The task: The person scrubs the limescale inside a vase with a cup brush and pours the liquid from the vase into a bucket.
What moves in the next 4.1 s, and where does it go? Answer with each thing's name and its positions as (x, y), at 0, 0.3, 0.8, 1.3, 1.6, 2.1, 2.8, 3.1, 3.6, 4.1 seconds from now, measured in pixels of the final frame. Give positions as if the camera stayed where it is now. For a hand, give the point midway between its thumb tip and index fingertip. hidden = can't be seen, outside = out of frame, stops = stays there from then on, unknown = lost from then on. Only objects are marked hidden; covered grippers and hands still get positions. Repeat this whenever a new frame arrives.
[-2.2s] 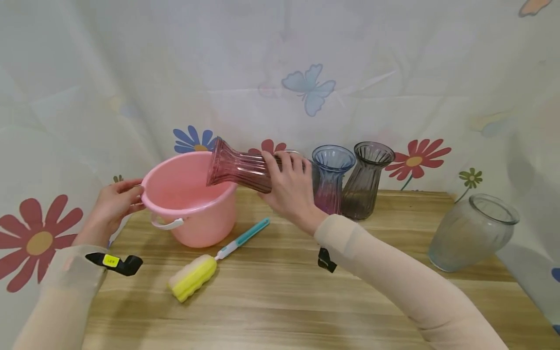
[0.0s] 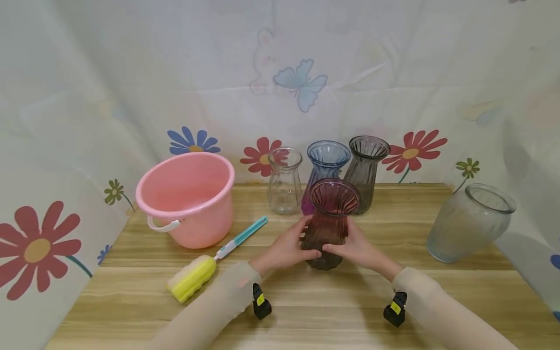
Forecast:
dark red ribbed glass vase: (329, 225) (349, 222) (382, 208) (398, 195) (401, 189) stops
left hand: (322, 230) (336, 229) (325, 236) (310, 237) (309, 239) (309, 242) (313, 245) (317, 244) (327, 246) (347, 245)
right hand: (330, 225) (351, 222) (382, 208) (399, 198) (404, 192) (407, 192) (424, 211) (461, 222) (504, 226) (486, 218)

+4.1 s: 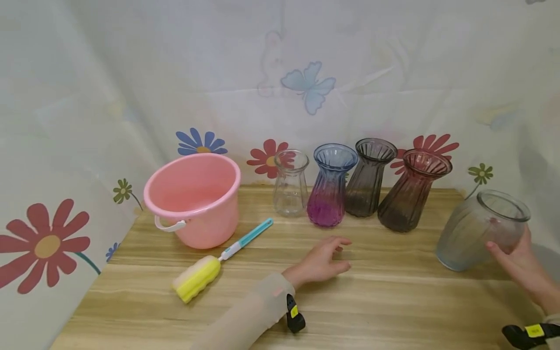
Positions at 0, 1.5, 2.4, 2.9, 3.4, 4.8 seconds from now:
rounded clear ribbed glass vase: (480, 231) (403, 238) (324, 235) (304, 238) stops
left hand: (353, 250) (386, 237) (317, 236) (298, 238) (297, 238) (272, 224)
right hand: (499, 226) (417, 230) (336, 226) (316, 228) (317, 231) (312, 250)

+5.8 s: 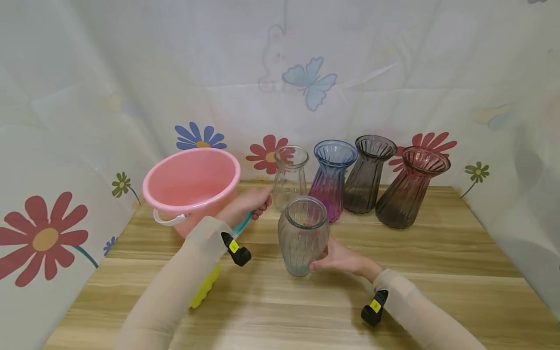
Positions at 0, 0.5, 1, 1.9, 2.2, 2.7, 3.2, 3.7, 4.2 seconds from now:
yellow sponge cup brush with teal handle: (227, 245) (229, 239) (219, 227) (241, 185) (248, 181) (253, 182) (261, 183) (284, 194) (291, 202)
left hand: (277, 196) (249, 174) (175, 168) (166, 153) (179, 144) (190, 139) (204, 132) (246, 140) (273, 151)

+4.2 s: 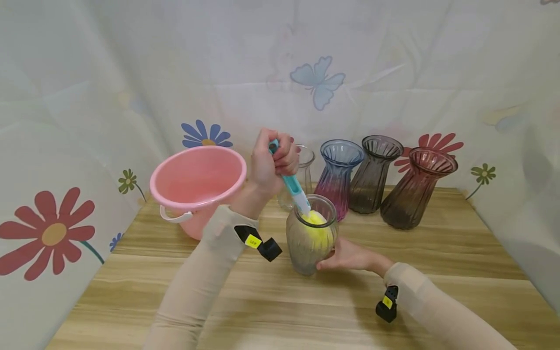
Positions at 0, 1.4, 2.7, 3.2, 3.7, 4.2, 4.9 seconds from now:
yellow sponge cup brush with teal handle: (300, 200) (306, 219) (314, 200) (309, 221) (307, 219) (309, 195) (309, 213)
left hand: (282, 150) (310, 174) (317, 142) (312, 175) (308, 175) (297, 142) (307, 168)
right hand: (317, 248) (321, 245) (320, 250) (318, 245) (318, 242) (320, 240) (320, 237)

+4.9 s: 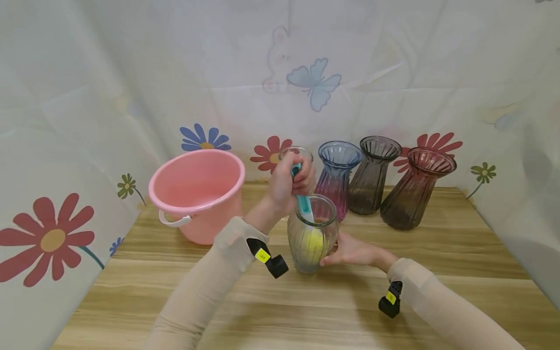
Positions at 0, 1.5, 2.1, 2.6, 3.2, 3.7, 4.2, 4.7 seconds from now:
yellow sponge cup brush with teal handle: (307, 215) (312, 214) (311, 225) (312, 196) (312, 213) (311, 225) (309, 215) (314, 195)
left hand: (304, 171) (312, 169) (316, 182) (309, 141) (318, 166) (321, 180) (312, 166) (313, 138)
right hand: (320, 239) (318, 241) (318, 241) (318, 241) (316, 244) (321, 244) (319, 248) (319, 251)

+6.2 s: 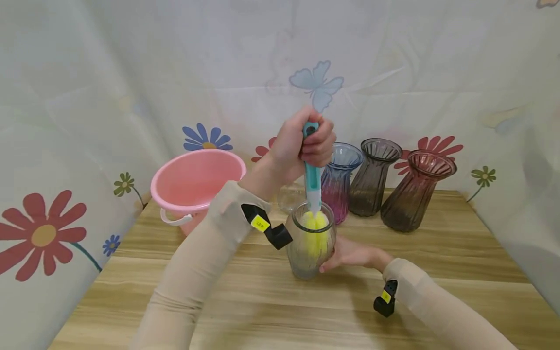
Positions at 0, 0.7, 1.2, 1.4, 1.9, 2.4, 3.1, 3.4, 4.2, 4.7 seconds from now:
yellow sponge cup brush with teal handle: (313, 194) (310, 219) (306, 222) (307, 224) (314, 198) (314, 217) (308, 227) (308, 225) (314, 214) (307, 228)
left hand: (318, 137) (316, 172) (312, 179) (313, 178) (318, 138) (325, 167) (318, 183) (318, 178) (320, 159) (315, 183)

